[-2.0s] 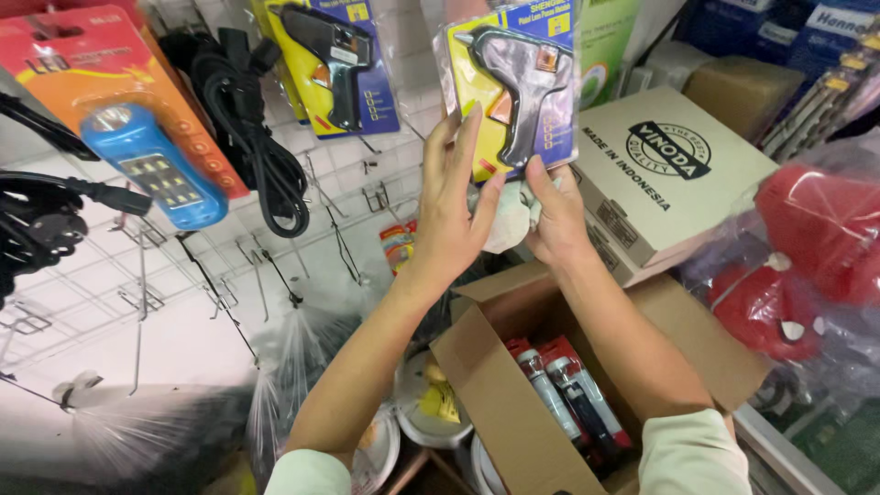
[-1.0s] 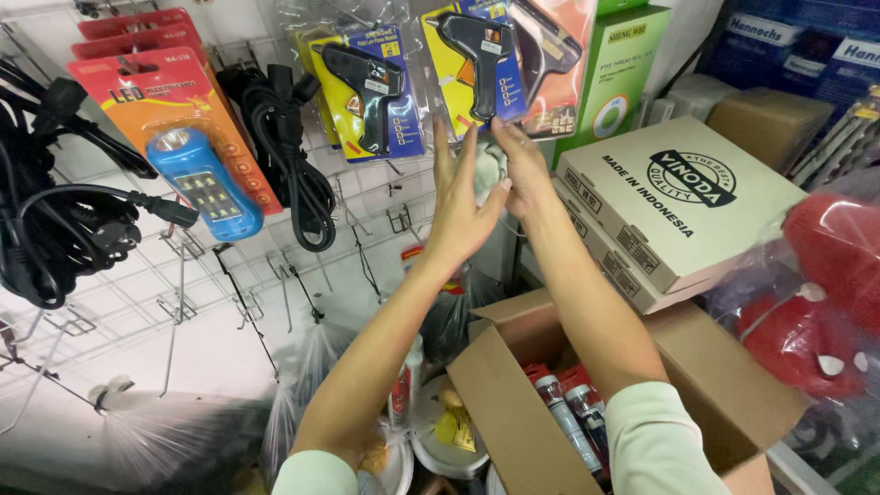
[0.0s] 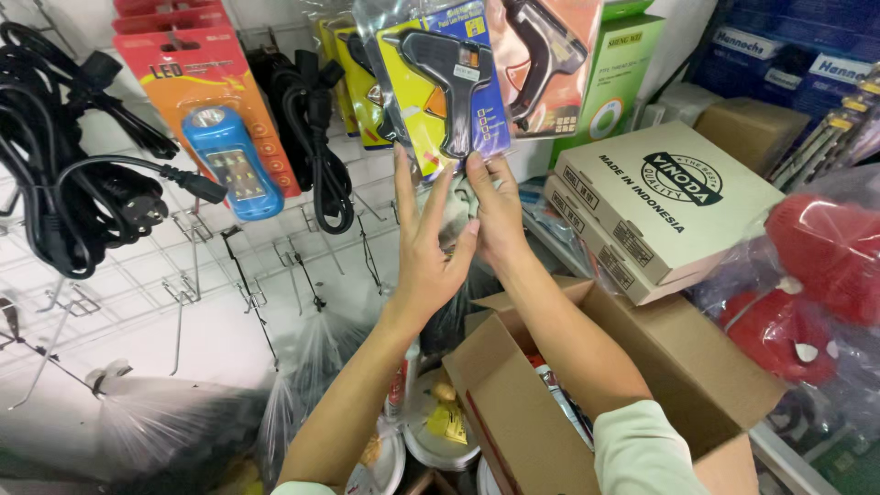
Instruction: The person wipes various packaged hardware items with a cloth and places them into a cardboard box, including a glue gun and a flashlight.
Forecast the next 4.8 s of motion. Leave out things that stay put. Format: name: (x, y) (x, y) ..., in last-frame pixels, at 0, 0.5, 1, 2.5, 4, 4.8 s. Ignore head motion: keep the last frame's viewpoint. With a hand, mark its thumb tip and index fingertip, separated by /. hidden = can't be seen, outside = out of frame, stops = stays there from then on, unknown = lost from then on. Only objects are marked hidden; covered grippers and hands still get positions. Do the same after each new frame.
glue gun in yellow and blue package: (447, 88) (422, 96) (428, 115) stops
crumpled off-white cloth: (461, 214) (435, 208) (505, 273) hidden (647, 347) (634, 314)
black flashlight in red package: (600, 397) (600, 397) (600, 397) (600, 397) (619, 323) (615, 285)
left hand: (472, 222)/(449, 168) (442, 219)/(419, 167) (497, 287)/(475, 239) (606, 366)/(610, 349) (626, 350)/(619, 303) (613, 306)/(606, 274)
right hand: (477, 157)/(466, 141) (453, 160)/(439, 162) (496, 238)/(485, 236) (616, 367)/(622, 356) (633, 353)/(635, 318) (623, 314)/(627, 297)

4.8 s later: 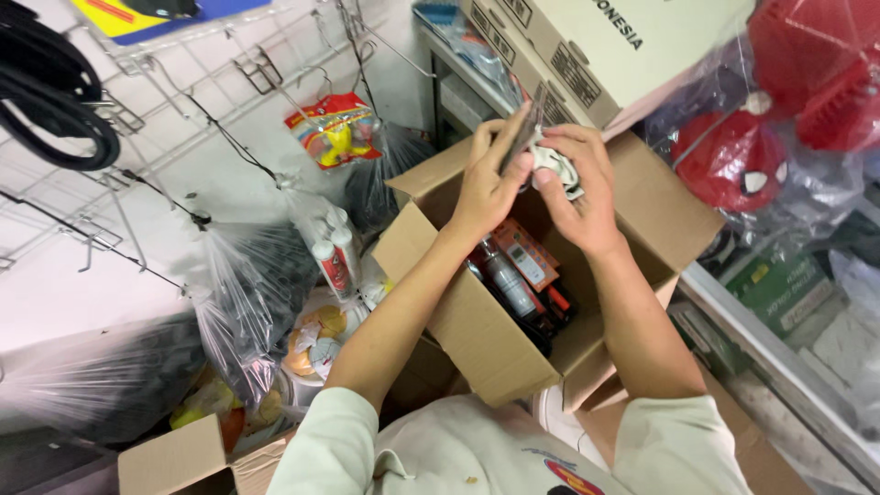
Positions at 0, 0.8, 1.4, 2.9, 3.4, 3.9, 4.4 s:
crumpled off-white cloth: (555, 170) (563, 179) (621, 140) (579, 151) (536, 173) (567, 157) (525, 206)
black flashlight in red package: (517, 148) (511, 194) (514, 203) (504, 186) (475, 177) (463, 167) (449, 166)
left hand: (529, 160)/(521, 111) (523, 161)/(533, 165) (521, 165)/(540, 174) (482, 152)/(511, 137) (436, 119)/(488, 113) (414, 118)/(471, 111) (398, 121)/(460, 107)
right hand: (541, 171)/(546, 146) (542, 166)/(553, 155) (596, 132)/(616, 119) (583, 137)/(585, 127) (524, 173)/(527, 154) (553, 158)/(559, 148) (517, 214)/(518, 196)

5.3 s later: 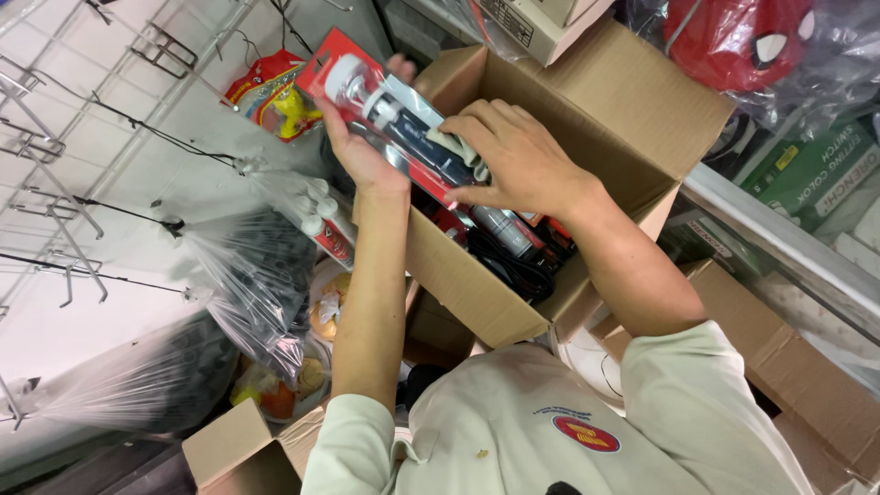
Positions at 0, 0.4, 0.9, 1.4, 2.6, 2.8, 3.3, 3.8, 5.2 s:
crumpled off-white cloth: (457, 147) (483, 112) (512, 106) (452, 151) (450, 147) (470, 139) (444, 165) (456, 140) (491, 82)
black flashlight in red package: (389, 121) (378, 107) (412, 93) (427, 81) (367, 118) (359, 121) (359, 121) (371, 112) (475, 121)
left hand: (312, 101)/(366, 56) (334, 93)/(395, 61) (381, 90)/(423, 72) (397, 102)/(440, 87) (316, 124)/(360, 80) (310, 134)/(355, 91) (311, 127)/(360, 79) (327, 117)/(367, 80) (439, 104)/(439, 51)
right hand: (447, 200)/(440, 122) (470, 120)/(475, 82) (507, 107)/(515, 86) (451, 168)/(430, 128) (461, 180)/(449, 158) (470, 152)/(465, 132) (455, 173)/(439, 160) (435, 194)/(434, 119) (496, 117)/(475, 81)

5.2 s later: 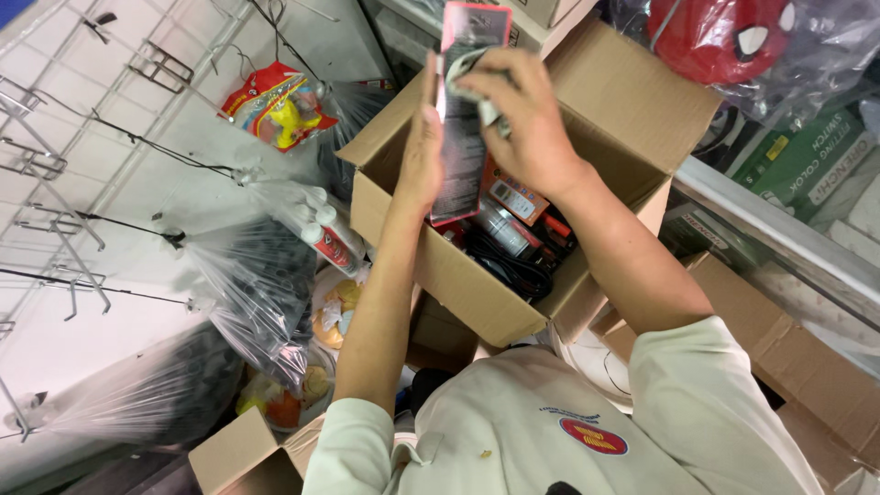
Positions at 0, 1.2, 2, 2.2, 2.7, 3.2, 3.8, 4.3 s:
crumpled off-white cloth: (477, 85) (509, 115) (311, 145) (253, 111) (174, 47) (181, 36) outside outside
black flashlight in red package: (463, 124) (443, 92) outside outside outside outside outside outside
left hand: (427, 108)/(426, 55) (460, 140)/(390, 66) (221, 54)/outside outside outside outside outside (210, 23)/outside
right hand: (484, 119)/(461, 84) (481, 106)/(475, 87) (294, 165)/outside (230, 78)/outside outside outside outside outside

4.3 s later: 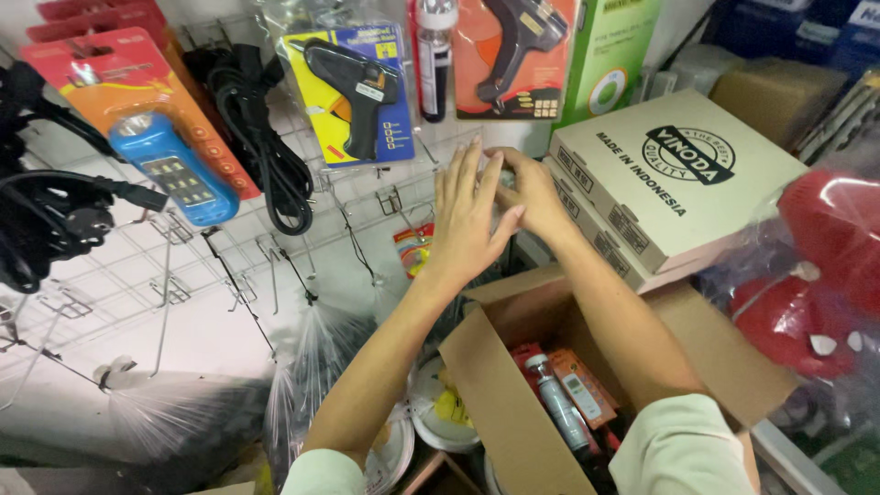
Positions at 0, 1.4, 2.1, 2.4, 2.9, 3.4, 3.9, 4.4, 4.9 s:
crumpled off-white cloth: (503, 186) hidden hidden hidden hidden (631, 351) (638, 343) (625, 299) (638, 321)
white flashlight in red package: (560, 406) (560, 406) (580, 404) (580, 399) (600, 355) (597, 321) (594, 315) (591, 321) (602, 332)
left hand: (521, 210)/(497, 151) (584, 325)/(578, 305) (584, 314)/(573, 296) (582, 312)/(571, 295) (580, 297)/(561, 273) (583, 297)/(616, 303) (597, 310)/(608, 298) (610, 341)/(604, 307) (614, 353)/(611, 312)
right hand: (491, 183)/(494, 148) (560, 401)/(589, 402) (572, 399)/(589, 394) (562, 401)/(587, 391) (596, 374)/(616, 360) (609, 348)/(616, 332) (623, 325)/(634, 326) (615, 327)/(615, 290) (628, 325)/(628, 312)

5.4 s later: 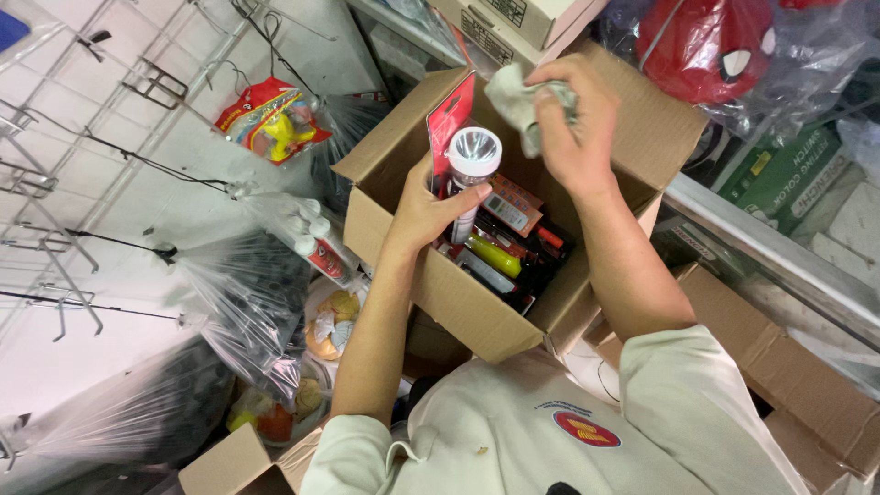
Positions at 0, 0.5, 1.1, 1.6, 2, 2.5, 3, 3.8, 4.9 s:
crumpled off-white cloth: (528, 102) (521, 117) (529, 90) (462, 149) (476, 132) (455, 129) (438, 202) (485, 116) (456, 127)
white flashlight in red package: (465, 172) (471, 173) (456, 168) (425, 165) (411, 161) (416, 154) (381, 153) (357, 158) (405, 140)
left hand: (488, 191)/(479, 150) (491, 194)/(482, 145) (472, 183)/(469, 156) (370, 150)/(409, 118) (352, 145)/(401, 115) (381, 138)/(413, 122) (326, 163)/(363, 125) (276, 178)/(319, 121) (364, 124)/(413, 104)
right hand: (546, 94)/(535, 80) (525, 98)/(521, 92) (542, 77)/(537, 67) (449, 146)/(444, 128) (473, 132)/(467, 108) (453, 144)/(444, 116) (453, 215)/(433, 203) (490, 116)/(482, 99) (467, 160)/(433, 139)

